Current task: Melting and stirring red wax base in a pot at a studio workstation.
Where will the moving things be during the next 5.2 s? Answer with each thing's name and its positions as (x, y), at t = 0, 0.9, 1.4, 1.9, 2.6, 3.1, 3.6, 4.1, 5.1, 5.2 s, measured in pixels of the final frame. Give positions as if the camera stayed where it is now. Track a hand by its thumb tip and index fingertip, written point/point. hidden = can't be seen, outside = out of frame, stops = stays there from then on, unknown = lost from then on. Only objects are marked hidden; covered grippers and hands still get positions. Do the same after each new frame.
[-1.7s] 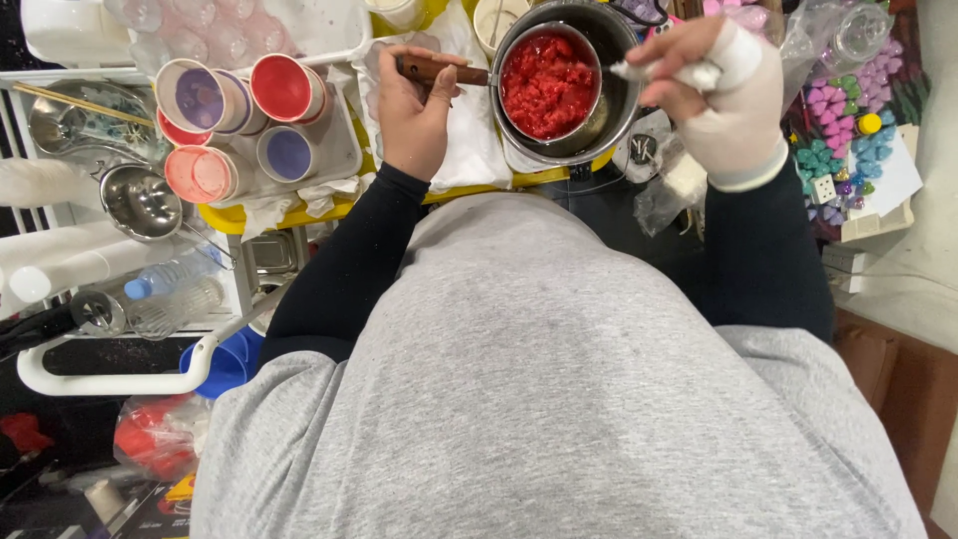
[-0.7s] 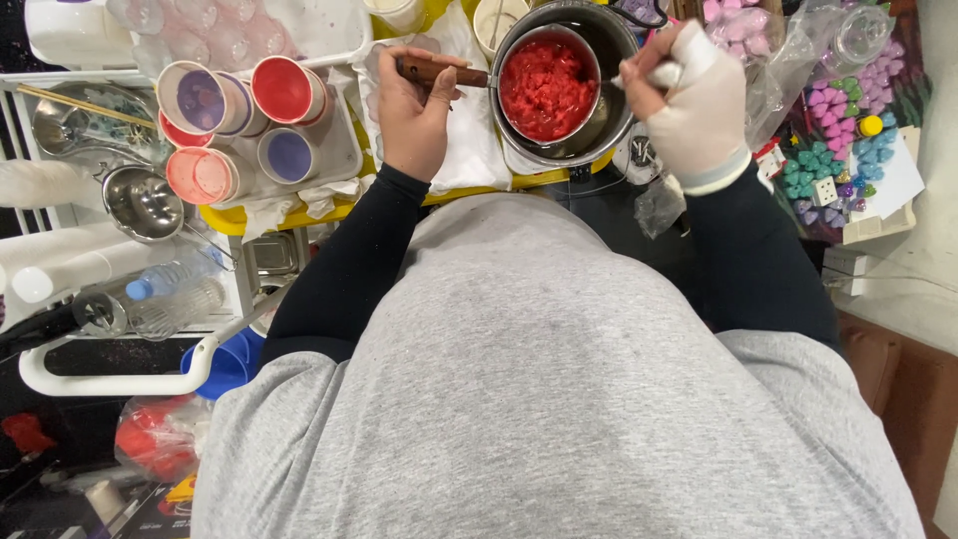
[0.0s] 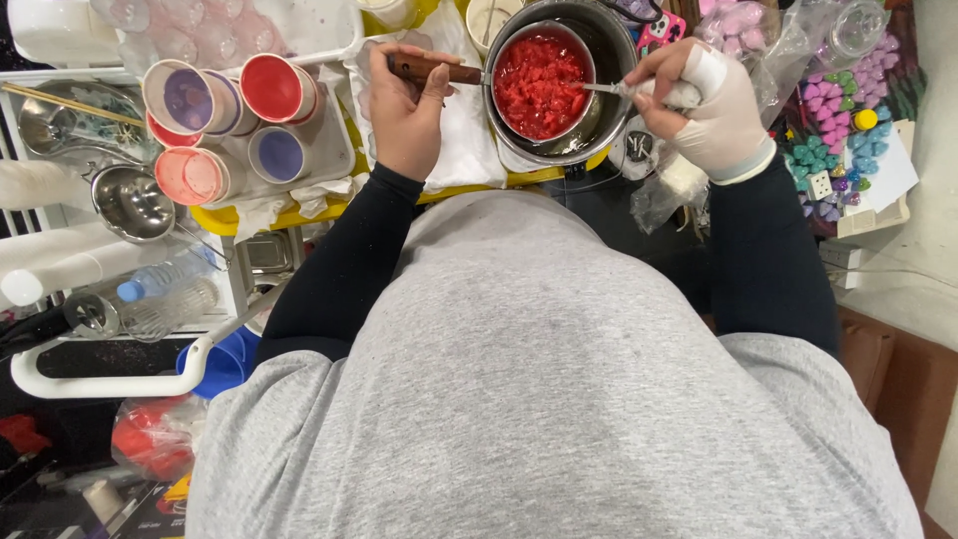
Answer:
metal stirring tool with white handle: (632, 91) (620, 57) (654, 57) (627, 54) (624, 88) (606, 63) (607, 94) (545, 115) (585, 78) (610, 60)
right hand: (641, 105)/(665, 102) (646, 25)/(669, 19) (688, 26)/(695, 18) (645, 52)/(670, 35) (630, 88)/(646, 92) (603, 60)/(619, 46) (601, 76)/(620, 71) (532, 121)/(548, 114) (589, 82)/(603, 83) (616, 63)/(632, 63)

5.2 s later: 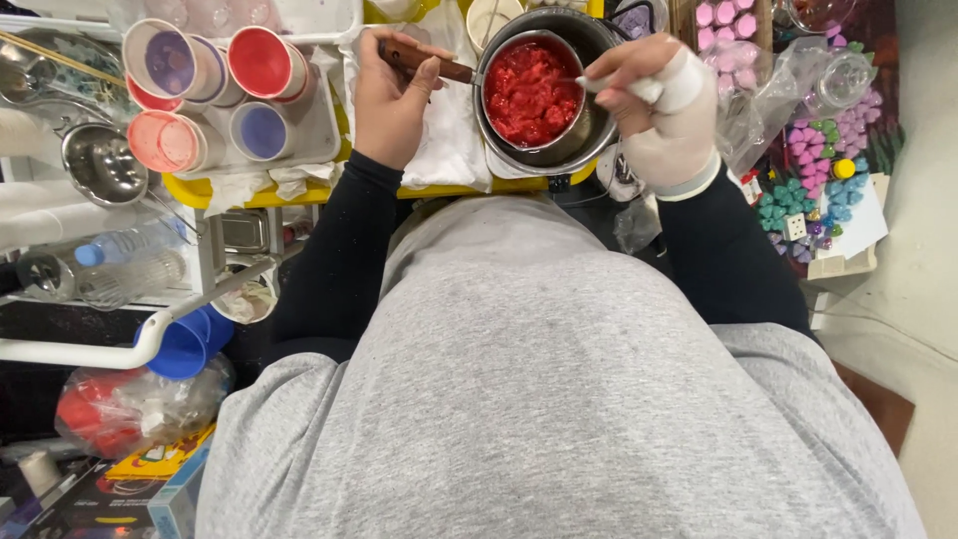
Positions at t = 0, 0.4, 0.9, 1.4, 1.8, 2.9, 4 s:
small steel melting pot with wooden handle: (531, 90) (513, 82) (500, 83) (500, 85) (496, 87) (456, 86) (453, 80)
metal stirring tool with white handle: (594, 84) (557, 111) (550, 122) (567, 112) (548, 127) (499, 114) (482, 114)
left hand: (433, 58)/(410, 45) (413, 51)/(389, 41) (398, 51)/(374, 41) (399, 53)/(377, 41) (396, 55)/(374, 44) (363, 61)/(340, 47) (356, 56)/(332, 40)
right hand: (599, 87)/(614, 89) (547, 122)/(561, 112) (552, 123)/(564, 126) (565, 126)/(586, 120) (539, 131)/(553, 128) (488, 115)/(499, 113) (482, 119)/(493, 123)

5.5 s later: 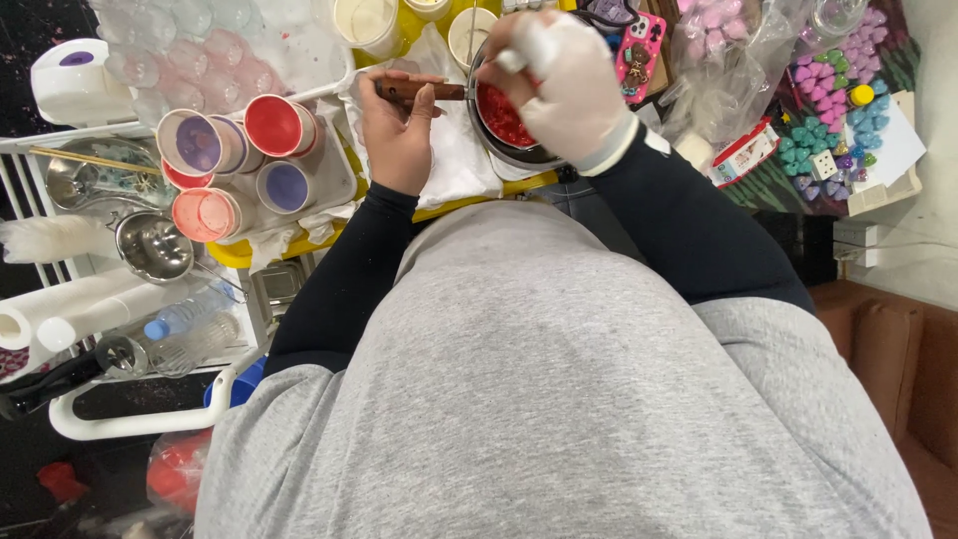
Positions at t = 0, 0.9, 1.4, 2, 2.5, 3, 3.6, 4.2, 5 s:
small steel melting pot with wooden handle: (504, 109) (520, 88) (518, 89) (513, 88) (512, 87) (512, 89) (518, 91) stops
metal stirring tool with white handle: (507, 64) (570, 56) (569, 98) (586, 63) (587, 56) (574, 102) (585, 94) (582, 98) (584, 114)
right hand: (486, 62)/(499, 48) (573, 60)/(584, 56) (577, 85)/(587, 73) (580, 43)/(594, 41) (612, 40)/(624, 35) (573, 75)/(585, 72) (580, 69)/(595, 65) (586, 87)/(600, 82) (597, 107)/(613, 99)

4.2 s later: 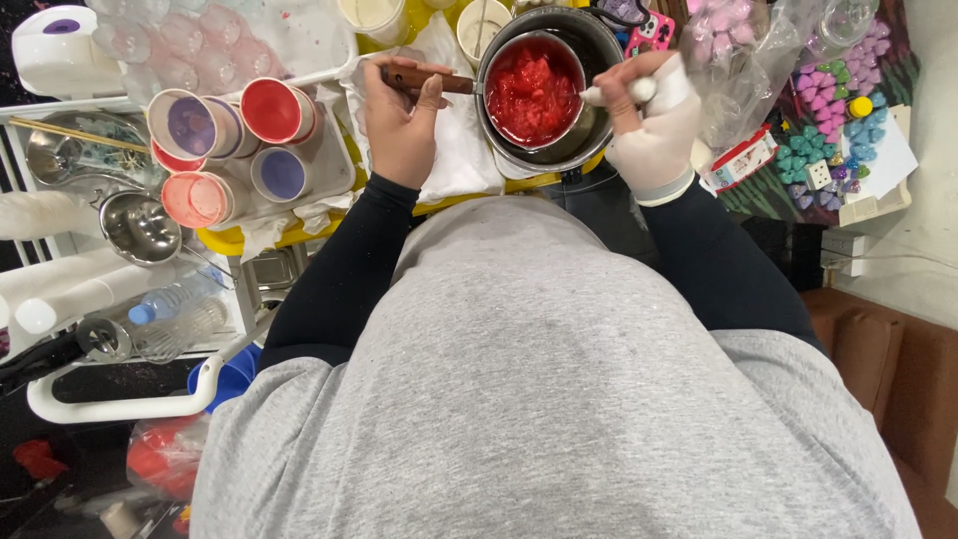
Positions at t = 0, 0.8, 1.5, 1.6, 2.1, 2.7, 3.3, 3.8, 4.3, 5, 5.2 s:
metal stirring tool with white handle: (596, 96) (597, 113) (605, 71) (606, 73) (597, 77) (600, 70) (572, 103) (586, 86) (595, 67) (603, 73) (592, 98)
right hand: (600, 84)/(615, 80) (612, 106)/(628, 99) (615, 79)/(628, 80) (603, 77)/(621, 74) (621, 65)/(634, 57) (616, 73)/(631, 63) (577, 114)/(588, 113) (588, 96)/(601, 93) (598, 76)/(614, 77) (624, 72)/(639, 65) (595, 101)/(611, 98)

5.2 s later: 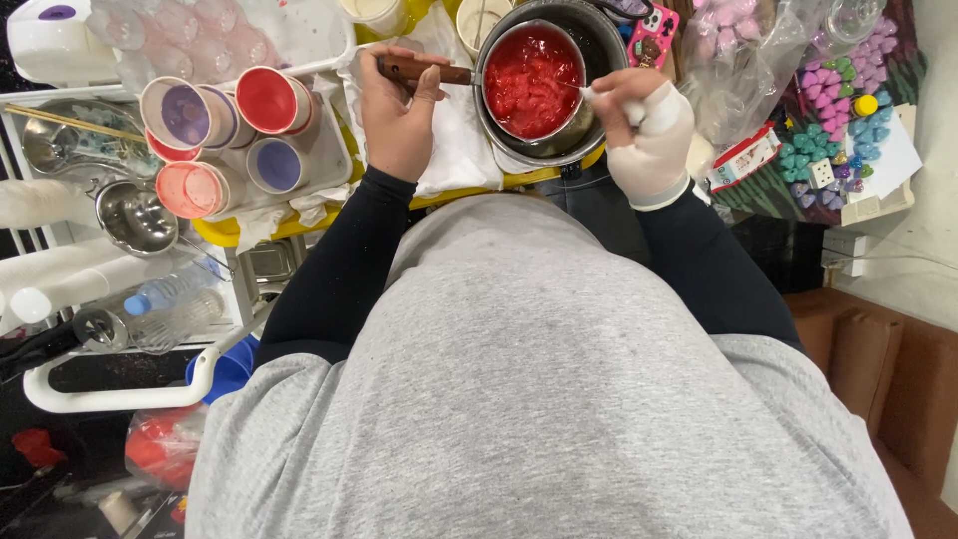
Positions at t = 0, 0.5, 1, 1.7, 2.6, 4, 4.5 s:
metal stirring tool with white handle: (594, 96) (610, 61) (540, 111) (597, 101) (594, 86) (603, 92) (588, 41)
right hand: (597, 99)/(614, 97) (639, 42)/(649, 39) (535, 119)/(556, 121) (606, 105)/(623, 103) (595, 76)/(611, 77) (601, 78)/(627, 68) (594, 40)/(608, 33)

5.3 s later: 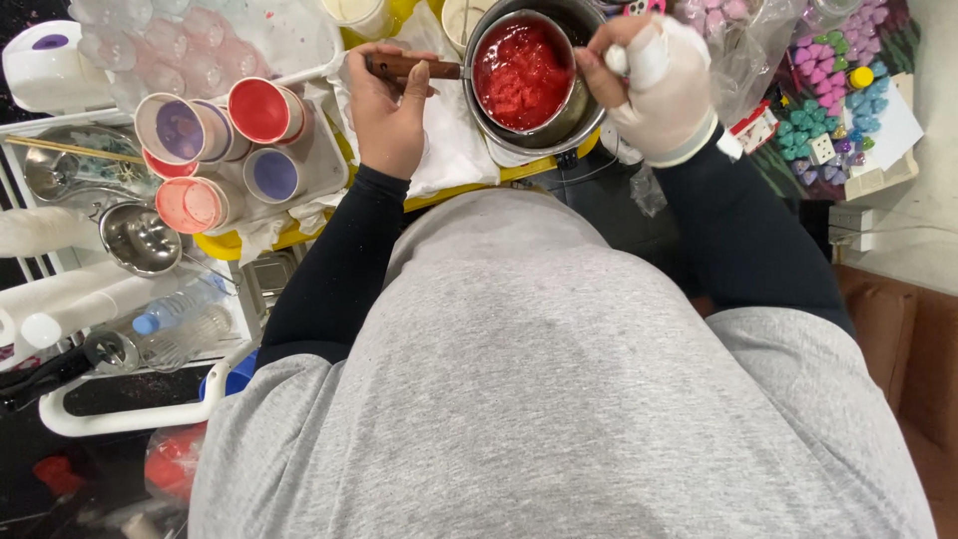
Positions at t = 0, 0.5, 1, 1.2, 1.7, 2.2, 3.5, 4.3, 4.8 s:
metal stirring tool with white handle: (593, 60) (591, 90) (592, 66) (597, 55) (603, 51) (577, 73) (605, 74) (602, 63) (598, 77)
right hand: (579, 61)/(595, 52) (568, 78)/(592, 79) (575, 68)/(594, 64) (578, 51)/(595, 52) (597, 38)/(613, 47) (565, 82)/(587, 73) (625, 50)/(631, 42) (618, 45)/(626, 39) (598, 90)/(619, 85)

